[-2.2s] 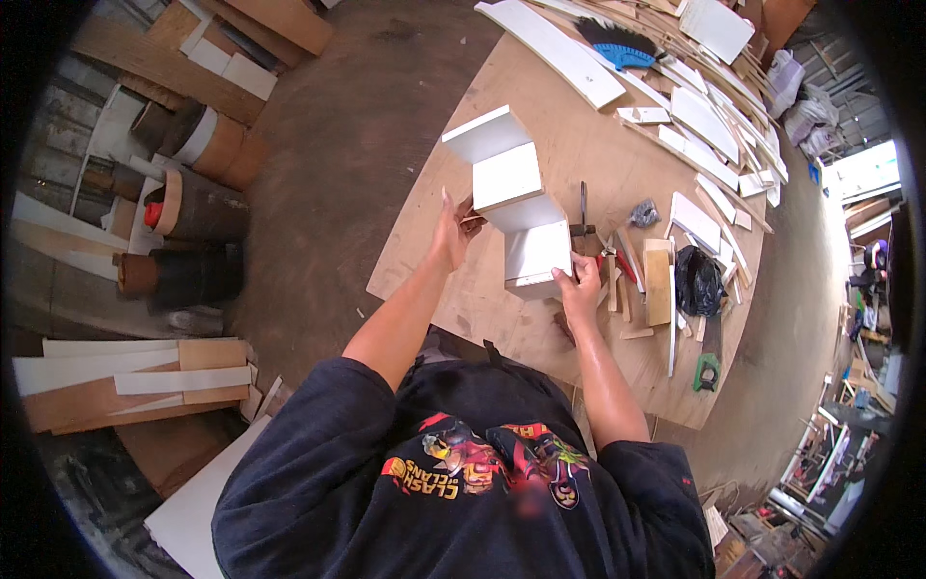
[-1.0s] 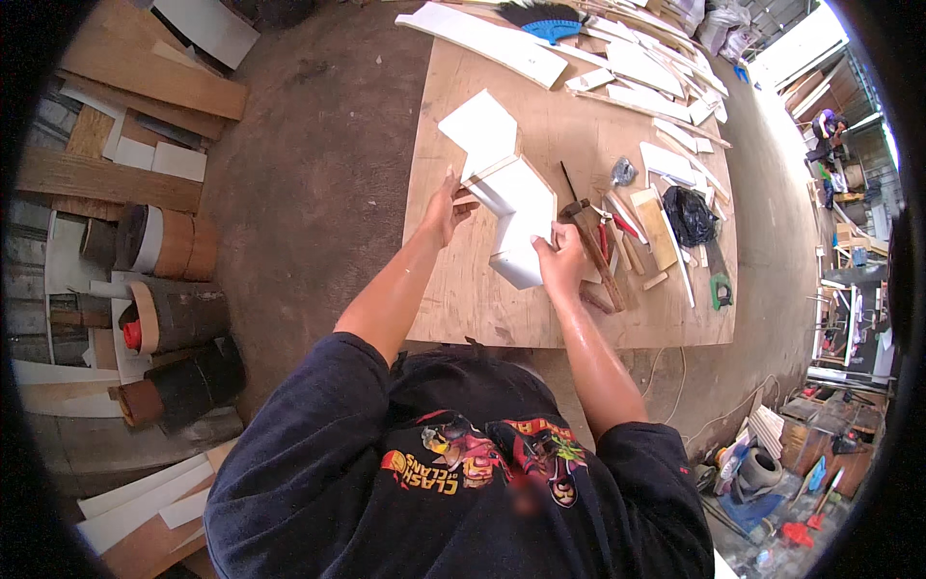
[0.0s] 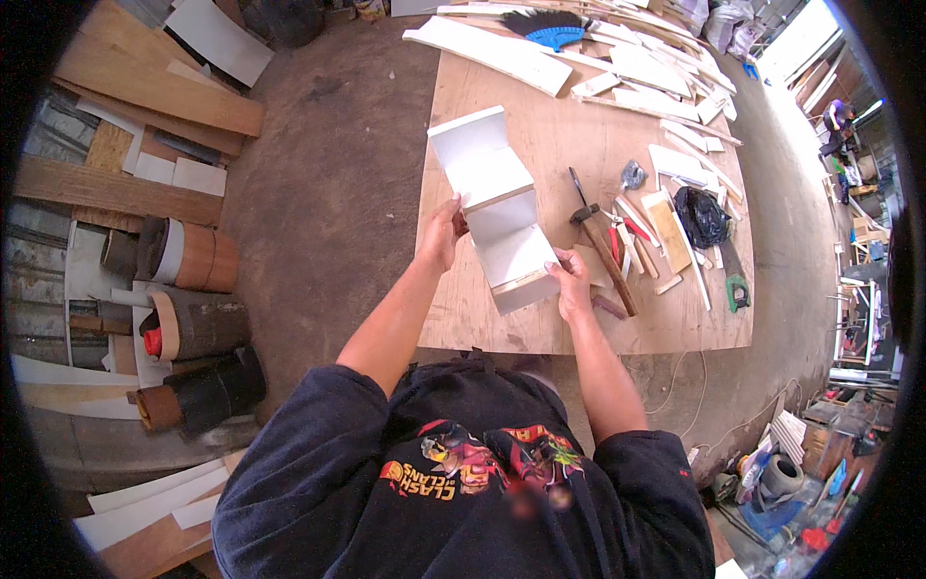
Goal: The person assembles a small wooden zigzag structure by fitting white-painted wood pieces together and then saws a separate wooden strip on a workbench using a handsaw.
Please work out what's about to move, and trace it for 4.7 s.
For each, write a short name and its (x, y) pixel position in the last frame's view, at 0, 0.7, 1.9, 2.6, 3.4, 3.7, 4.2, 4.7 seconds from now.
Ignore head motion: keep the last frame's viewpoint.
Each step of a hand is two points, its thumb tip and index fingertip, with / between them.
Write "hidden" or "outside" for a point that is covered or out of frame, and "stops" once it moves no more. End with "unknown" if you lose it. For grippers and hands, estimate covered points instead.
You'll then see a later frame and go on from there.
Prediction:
white wooden zigzag structure: (495, 208) (511, 192) (510, 184) (543, 164) (587, 154) (596, 145) (598, 126) (600, 111)
tan rectangular wooden block: (667, 233) (667, 233) (667, 233) (667, 233) (667, 233) (667, 233) (658, 224) (676, 152)
left hand: (458, 194)/(471, 200) (464, 162)/(486, 165) (481, 193)/(470, 186) (522, 136)/(517, 141) (581, 115)/(579, 121) (585, 106)/(583, 115) (593, 88)/(593, 98) (600, 75)/(602, 84)
right hand: (547, 265)/(551, 253) (557, 246)/(560, 235) (555, 243)/(563, 232) (555, 245)/(567, 235) (569, 229)/(582, 222) (586, 224)/(595, 215) (640, 243)/(667, 228) (663, 176)/(676, 153)

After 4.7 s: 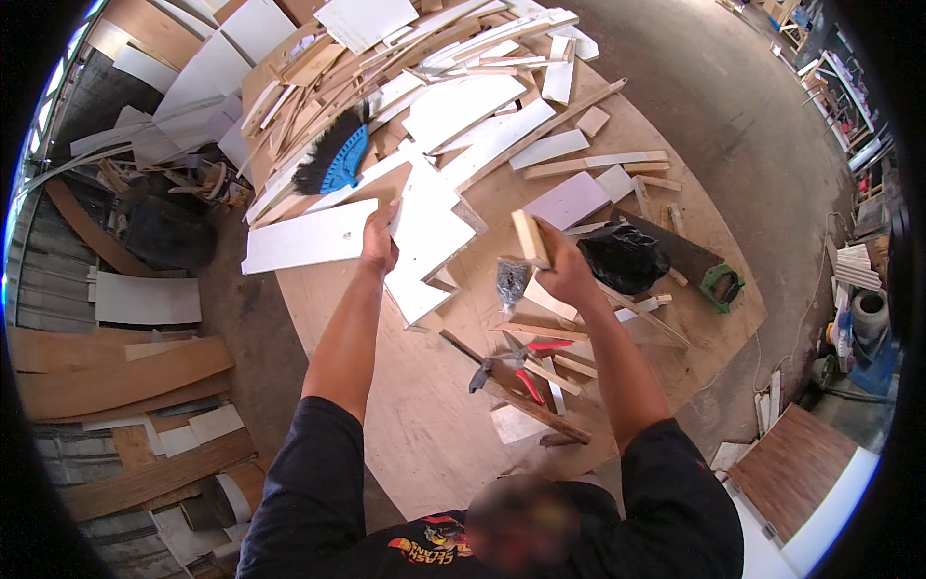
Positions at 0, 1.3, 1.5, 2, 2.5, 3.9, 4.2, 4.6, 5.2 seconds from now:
white wooden zigzag structure: (428, 236) (451, 220) (452, 219) (452, 218) (446, 224) stops
tan rectangular wooden block: (531, 239) hidden hidden (493, 234) (475, 262) stops
left hand: (394, 202)/(409, 201) (413, 191)/(424, 193) (413, 195)/(422, 197) (399, 211)/(406, 207) (405, 298)/(392, 291) (429, 448)/(429, 438) (443, 447)/(444, 439) (445, 442)/(447, 435) (462, 411)/(466, 405)
right hand: (540, 268)/(540, 218) (489, 231)/(486, 219) (486, 235)/(490, 221) (494, 242)/(513, 214) (514, 290)/(532, 258) (490, 417)/(505, 386) (509, 415)/(525, 384) (505, 370)/(520, 341) (481, 202)/(482, 213)

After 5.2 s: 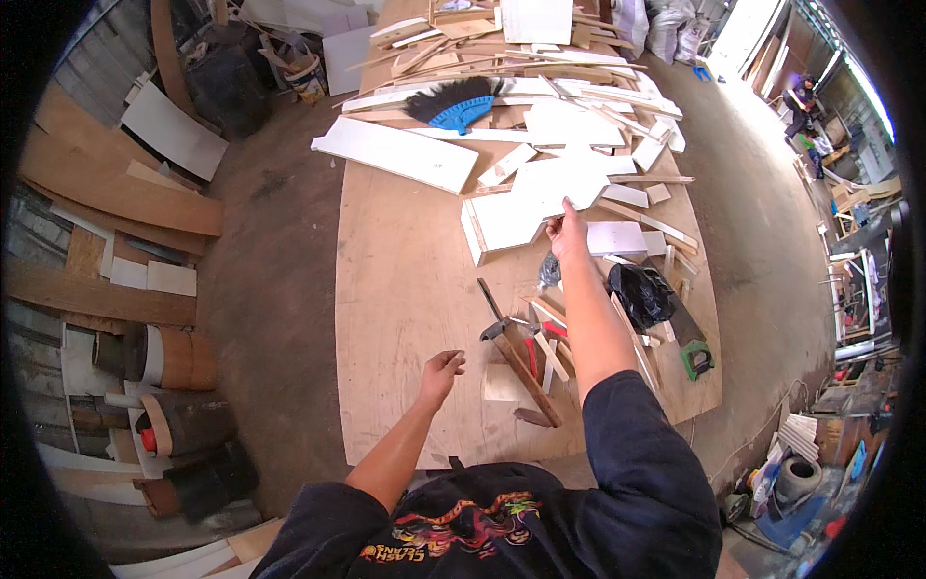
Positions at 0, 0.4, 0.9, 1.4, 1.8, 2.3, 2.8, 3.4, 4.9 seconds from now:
white wooden zigzag structure: (532, 203) (526, 232) (484, 288) (507, 283) (506, 239) (493, 201) (478, 199) (509, 198) (509, 214)
tan rectangular wooden block: (554, 229) (554, 229) (554, 229) (554, 229) (554, 229) (554, 229) (526, 228) hidden (565, 194)
left hand: (460, 355)/(461, 354) (486, 279)/(509, 285) (469, 309)/(477, 301) (474, 297)/(482, 286) (491, 239)/(487, 223) (528, 226)/(475, 143) (492, 231)/(481, 155) (520, 231)/(514, 161) (463, 244)/(434, 218)
right hand: (563, 198)/(557, 207) (554, 258)/(538, 255) (467, 409)/(476, 392) (533, 312)/(538, 301) (532, 253)/(528, 259) (504, 235)/(506, 225) (517, 259)/(519, 227) (548, 220)/(555, 212) (544, 266)/(557, 257)

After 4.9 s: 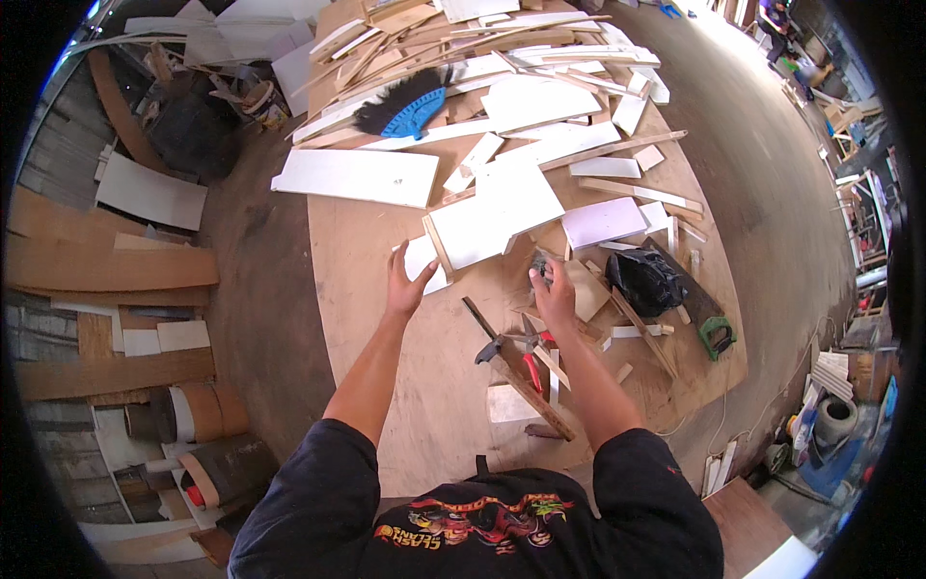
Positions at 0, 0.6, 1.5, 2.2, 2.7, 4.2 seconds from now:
white wooden zigzag structure: (485, 220) (483, 224) (461, 267) (422, 358) (414, 357) (400, 374)
left hand: (439, 266)/(405, 241) (419, 286)/(410, 279) (391, 326)/(392, 323) (377, 419)/(378, 413) (360, 412)/(366, 406) (344, 402)/(338, 395)
right hand: (532, 271)/(546, 257) (512, 244)/(527, 226) (484, 280)/(495, 285) (452, 347)/(463, 343) (431, 330)/(441, 322) (416, 367)/(430, 375)

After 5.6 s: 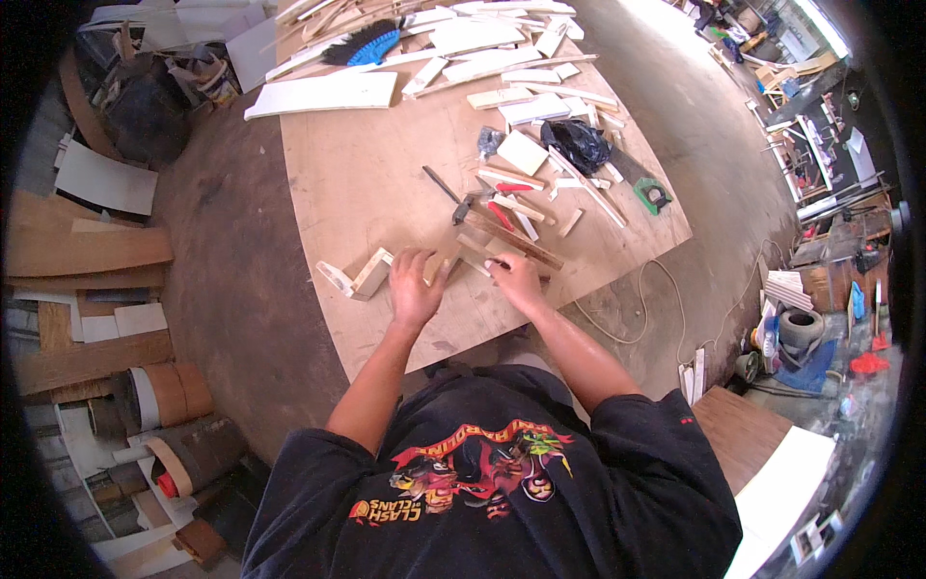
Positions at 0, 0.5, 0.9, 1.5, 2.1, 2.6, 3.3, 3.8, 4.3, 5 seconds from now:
white wooden zigzag structure: (412, 268) (416, 277) (416, 277) (416, 277) (416, 277) (416, 277) (410, 273) (399, 276) (375, 261) (437, 279)
short white-painted wooden strip: (582, 184) (582, 184) (582, 184) (578, 186) (574, 177) (543, 213) (511, 278) (490, 245) (443, 191) (512, 291)
left hand: (441, 267)/(427, 251) (506, 245)/(500, 235) (544, 247)/(536, 242) (538, 252)/(527, 250) (557, 197)/(561, 214) (529, 238)/(534, 253) (343, 275)/(335, 284) (341, 302)/(309, 294) (317, 292)/(304, 299) (349, 254)/(346, 240)
right hand: (488, 263)/(492, 261) (518, 233)/(522, 216) (575, 205)/(586, 194) (557, 204)/(554, 188) (574, 167)/(561, 164) (531, 212)/(535, 192) (491, 272)/(502, 265) (472, 249)/(483, 246) (437, 207)/(446, 199) (493, 288)/(513, 284)

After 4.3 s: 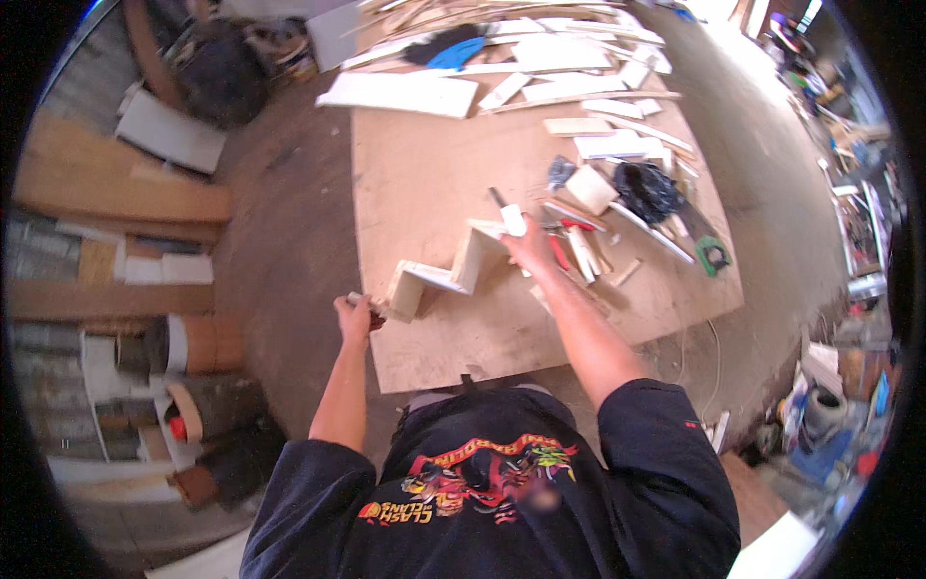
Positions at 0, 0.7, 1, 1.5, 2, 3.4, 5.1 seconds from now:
white wooden zigzag structure: (435, 276) (492, 305) (490, 301) (481, 298) (463, 330) hidden hidden
short white-painted wooden strip: (514, 223) (562, 328) (558, 333) (519, 330) (514, 396) (786, 408) (844, 408)
left hand: (373, 294)/(359, 296) (411, 261)/(410, 246) (424, 245)/(424, 231) (434, 256)/(432, 236) (512, 385)/(511, 387) (785, 413)/(779, 413) (840, 406)/(840, 408)
right hand: (505, 236)/(516, 229) (544, 326)/(565, 325) (540, 330)/(562, 332) (507, 329)/(531, 338) (498, 397)/(522, 401) (776, 418)/(769, 421) (834, 401)/(830, 413)

